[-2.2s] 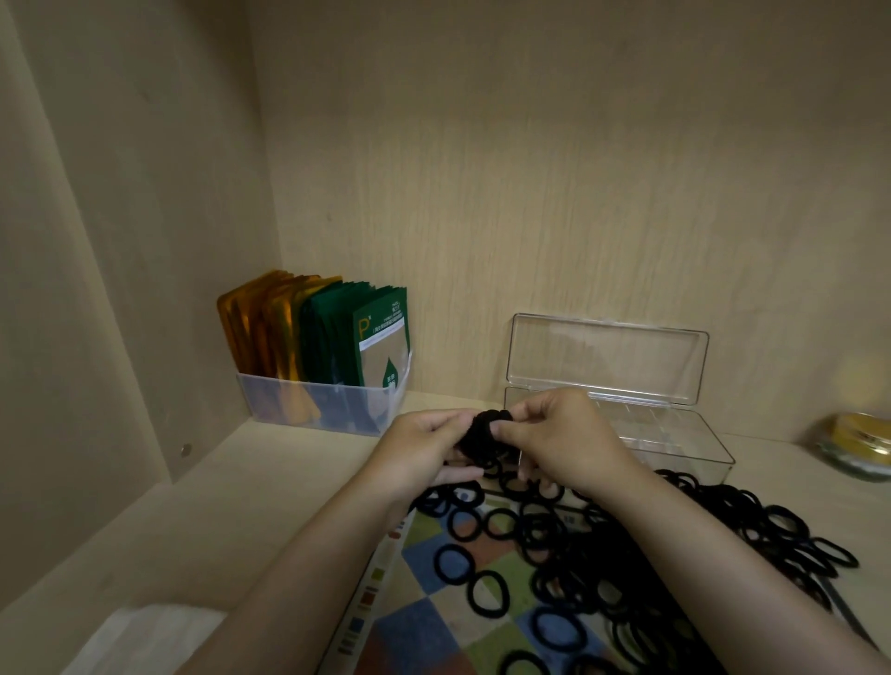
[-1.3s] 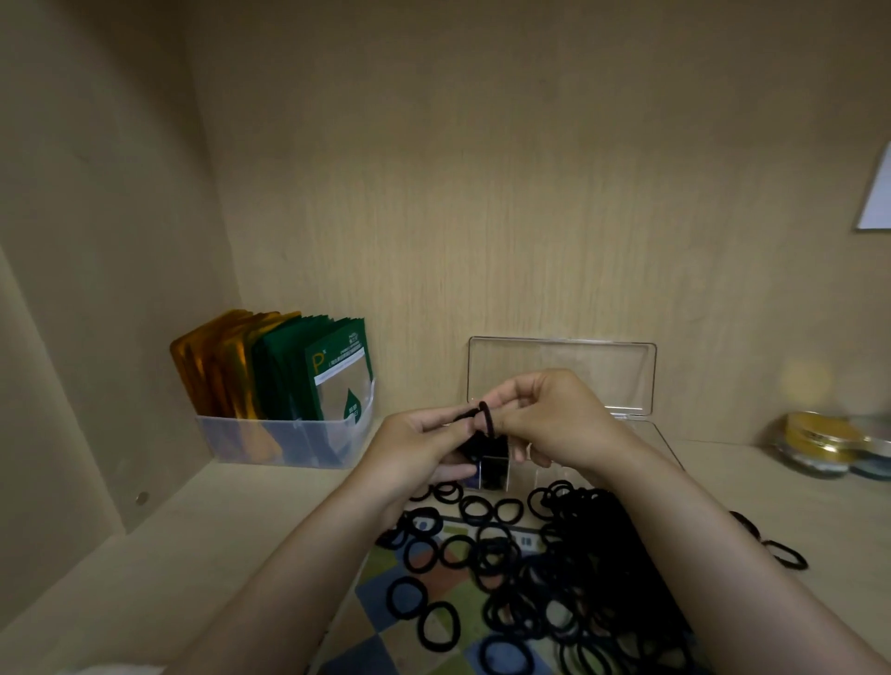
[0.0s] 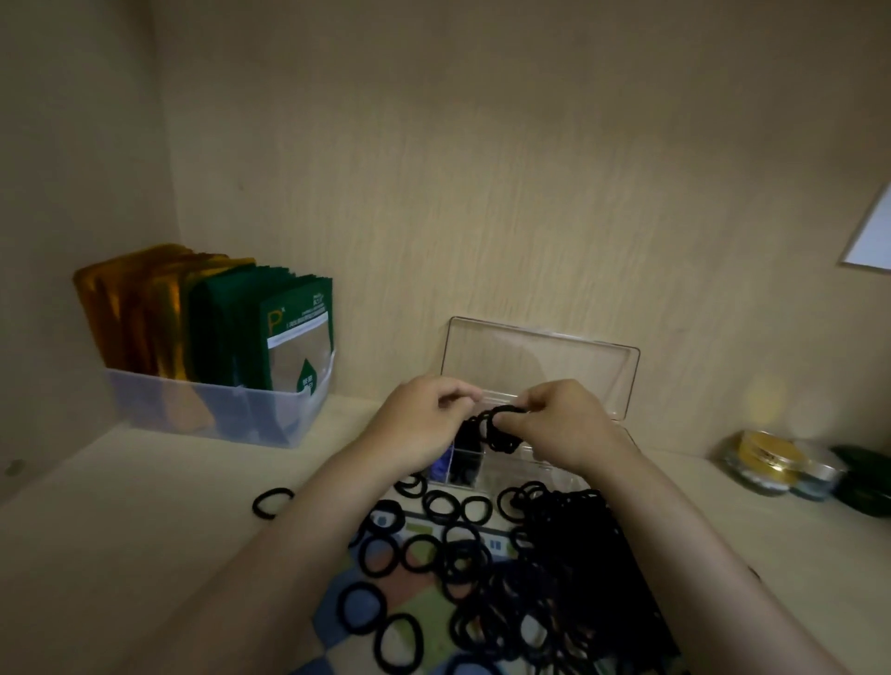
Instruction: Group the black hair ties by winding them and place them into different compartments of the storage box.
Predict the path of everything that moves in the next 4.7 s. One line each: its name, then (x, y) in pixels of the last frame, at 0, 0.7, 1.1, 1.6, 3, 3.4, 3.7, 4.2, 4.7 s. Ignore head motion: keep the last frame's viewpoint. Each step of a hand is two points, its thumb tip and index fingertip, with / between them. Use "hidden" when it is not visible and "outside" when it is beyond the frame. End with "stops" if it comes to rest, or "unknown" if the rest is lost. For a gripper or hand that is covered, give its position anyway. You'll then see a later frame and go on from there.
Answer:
bundle of black hair ties: (501, 429) (490, 452) (494, 460) (500, 463) hidden hidden hidden hidden hidden
bundle of black hair ties: hidden hidden hidden hidden (362, 462) (396, 463) (402, 461) (405, 475) (404, 462)
left hand: (471, 395)/(490, 392) (487, 433)/(501, 419) (490, 451)/(501, 448) (448, 411)/(460, 415) (359, 443)/(367, 458) (392, 447)/(406, 453) (400, 439)/(417, 450) (405, 456)/(420, 458) (389, 444)/(395, 451)
right hand: (494, 416)/(506, 428) (524, 425)/(501, 434) (522, 444)/(491, 447) (500, 411)/(476, 411) (393, 484)/(397, 495) (409, 445)/(398, 465) (409, 451)/(413, 461) (407, 472)/(416, 486) (407, 458)/(395, 456)

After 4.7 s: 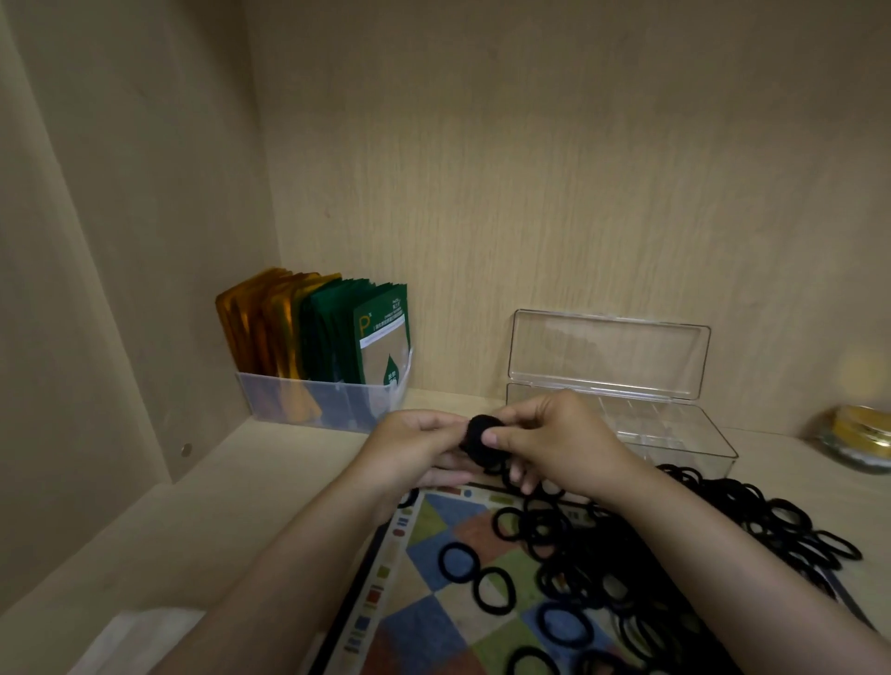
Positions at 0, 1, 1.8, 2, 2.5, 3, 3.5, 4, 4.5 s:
bundle of black hair ties: (484, 440) (477, 457) (478, 430) (488, 433) (517, 420) (596, 368) (567, 390) (555, 413) (559, 416)
left hand: (469, 424)/(475, 431) (388, 473)/(381, 471) (477, 421)/(481, 414) (475, 416)/(491, 419) (507, 412)/(502, 403) (572, 362)/(585, 350) (541, 397)/(544, 364) (550, 400)/(559, 387) (547, 399)/(553, 386)
right hand: (487, 435)/(476, 434) (478, 454)/(469, 453) (476, 426)/(473, 422) (484, 428)/(492, 420) (518, 421)/(515, 431) (594, 360)/(590, 375) (566, 380)/(574, 389) (565, 407)/(576, 412) (573, 400)/(543, 393)

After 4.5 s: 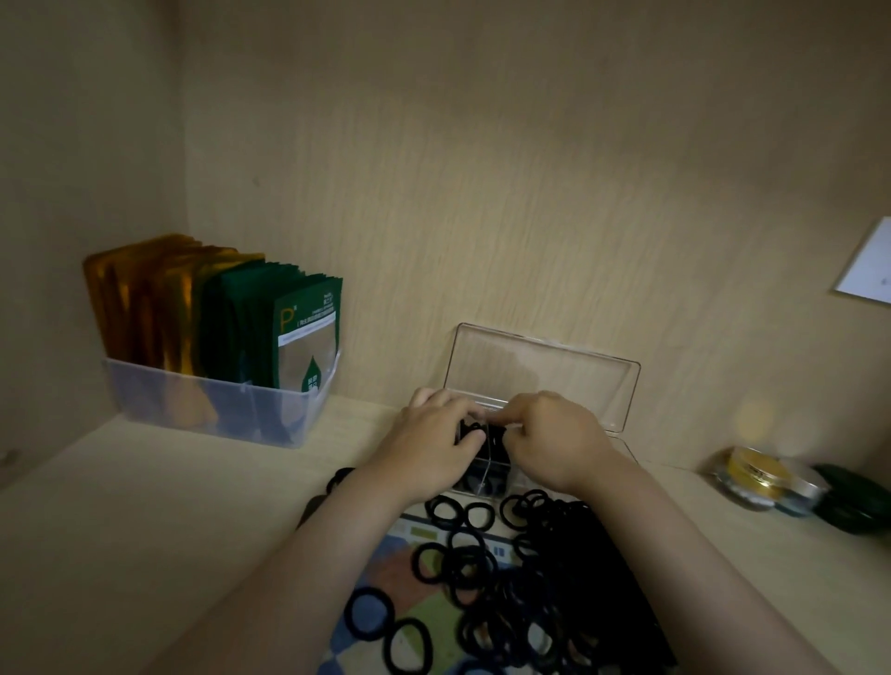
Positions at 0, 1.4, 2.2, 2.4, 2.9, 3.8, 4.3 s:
bundle of black hair ties: hidden hidden (416, 455) (423, 454) (451, 456) (423, 455) (434, 463)
left hand: (483, 423)/(490, 408) (361, 505)/(359, 498) (411, 441)/(418, 449) (419, 431)/(436, 442) (402, 422)/(411, 433) (400, 446)/(414, 448) (425, 442)/(442, 461)
right hand: (510, 426)/(479, 416) (433, 518)/(457, 517) (424, 442)/(418, 457) (436, 447)/(433, 457) (457, 446)/(455, 463) (438, 441)/(426, 438) (433, 449)/(427, 429)

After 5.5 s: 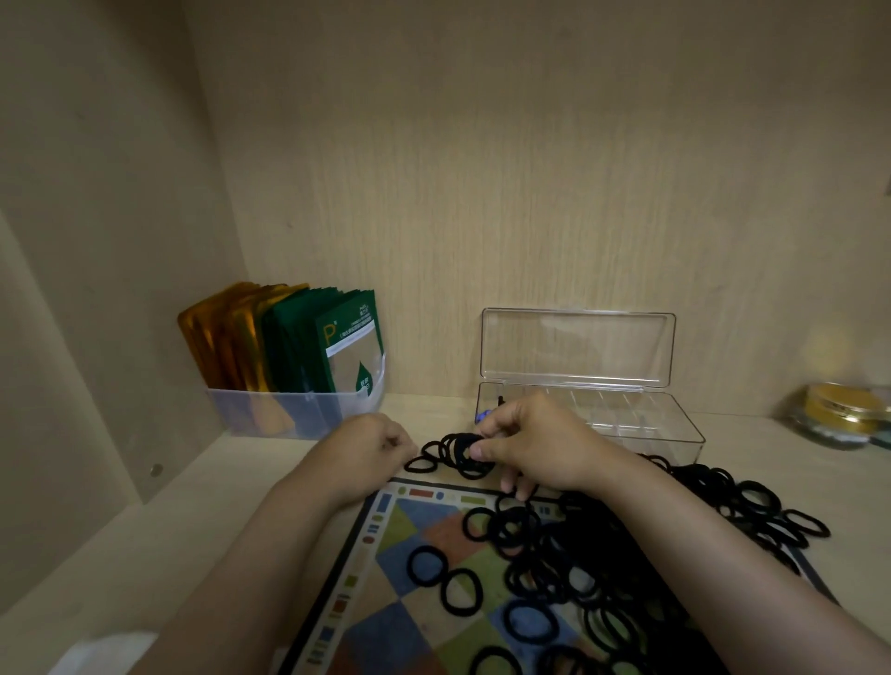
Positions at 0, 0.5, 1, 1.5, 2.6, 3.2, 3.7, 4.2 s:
bundle of black hair ties: (471, 454) (463, 441) (475, 428) (500, 400) (552, 426) (541, 416) (536, 414) hidden
left hand: (413, 447)/(413, 458) (430, 447)/(439, 444) (463, 410)/(479, 420) (495, 389)/(489, 380) (554, 424)/(567, 397) (546, 419)/(553, 385) (500, 467)/(501, 466) (502, 511)/(506, 504)
right hand: (471, 452)/(472, 454) (464, 440)/(461, 444) (478, 428)/(482, 408) (501, 397)/(497, 402) (585, 396)/(561, 407) (568, 417)/(547, 423) (524, 464)/(517, 468) (502, 519)/(511, 506)

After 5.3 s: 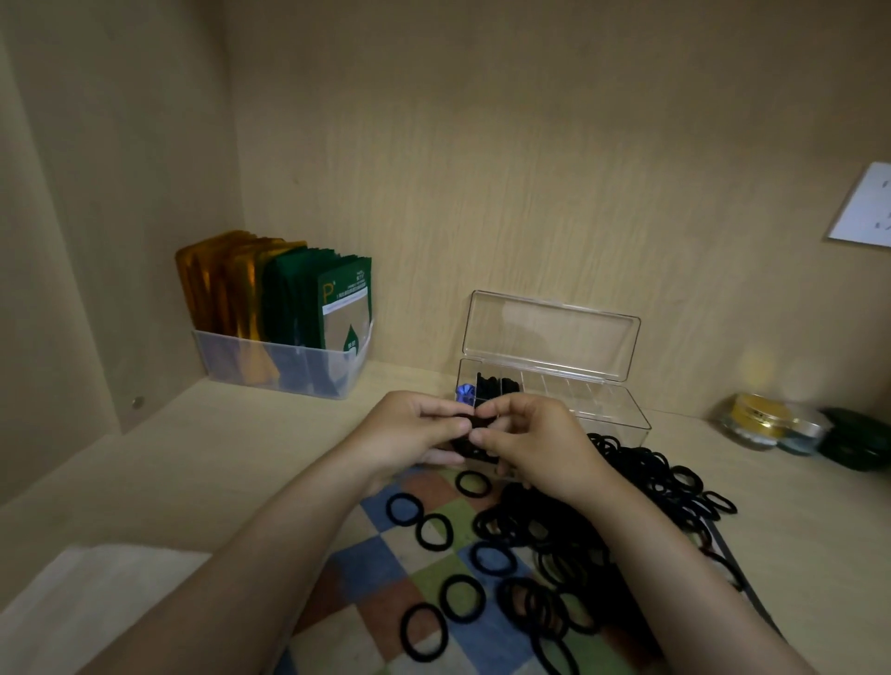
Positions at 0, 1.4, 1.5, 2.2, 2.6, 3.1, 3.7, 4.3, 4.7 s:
bundle of black hair ties: (473, 437) (449, 435) (464, 439) (432, 425) (440, 431) (472, 441) (452, 439) (466, 441) (485, 441)
left hand: (469, 427)/(476, 415) (444, 419)/(452, 405) (461, 424)/(471, 413) (433, 416)/(437, 404) (446, 423)/(450, 400) (469, 417)/(487, 418) (456, 436)/(459, 410) (461, 434)/(468, 409) (479, 425)/(490, 421)
right hand: (471, 431)/(475, 417) (463, 444)/(464, 455) (475, 429)/(471, 442) (431, 508)/(410, 493) (430, 491)/(428, 494) (483, 429)/(484, 437) (509, 513)/(487, 493) (487, 450)/(482, 460) (491, 434)/(496, 449)

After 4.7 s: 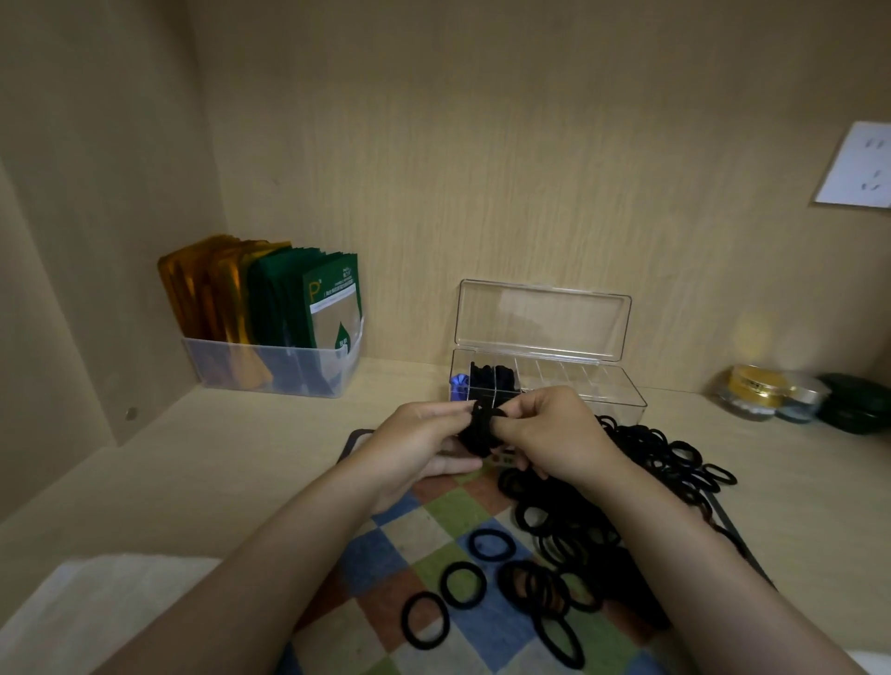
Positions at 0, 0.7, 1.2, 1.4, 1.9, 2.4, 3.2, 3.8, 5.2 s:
bundle of black hair ties: (480, 429) (494, 418) (546, 390) (557, 355) (524, 359) (520, 372) (528, 375) (530, 378) (541, 399)
left hand: (473, 413)/(485, 409) (482, 415)/(490, 403) (532, 374)/(557, 375) (525, 327)/(541, 321) (496, 354)/(514, 333) (518, 365)/(529, 350) (522, 366)/(534, 361) (518, 368)/(526, 355) (475, 555)/(478, 566)
right hand: (485, 421)/(491, 436) (492, 408)/(487, 403) (536, 380)/(525, 393) (551, 350)/(550, 365) (523, 357)/(530, 365) (534, 367)/(537, 376) (558, 351)/(543, 357) (548, 370)/(523, 374) (532, 583)/(497, 565)

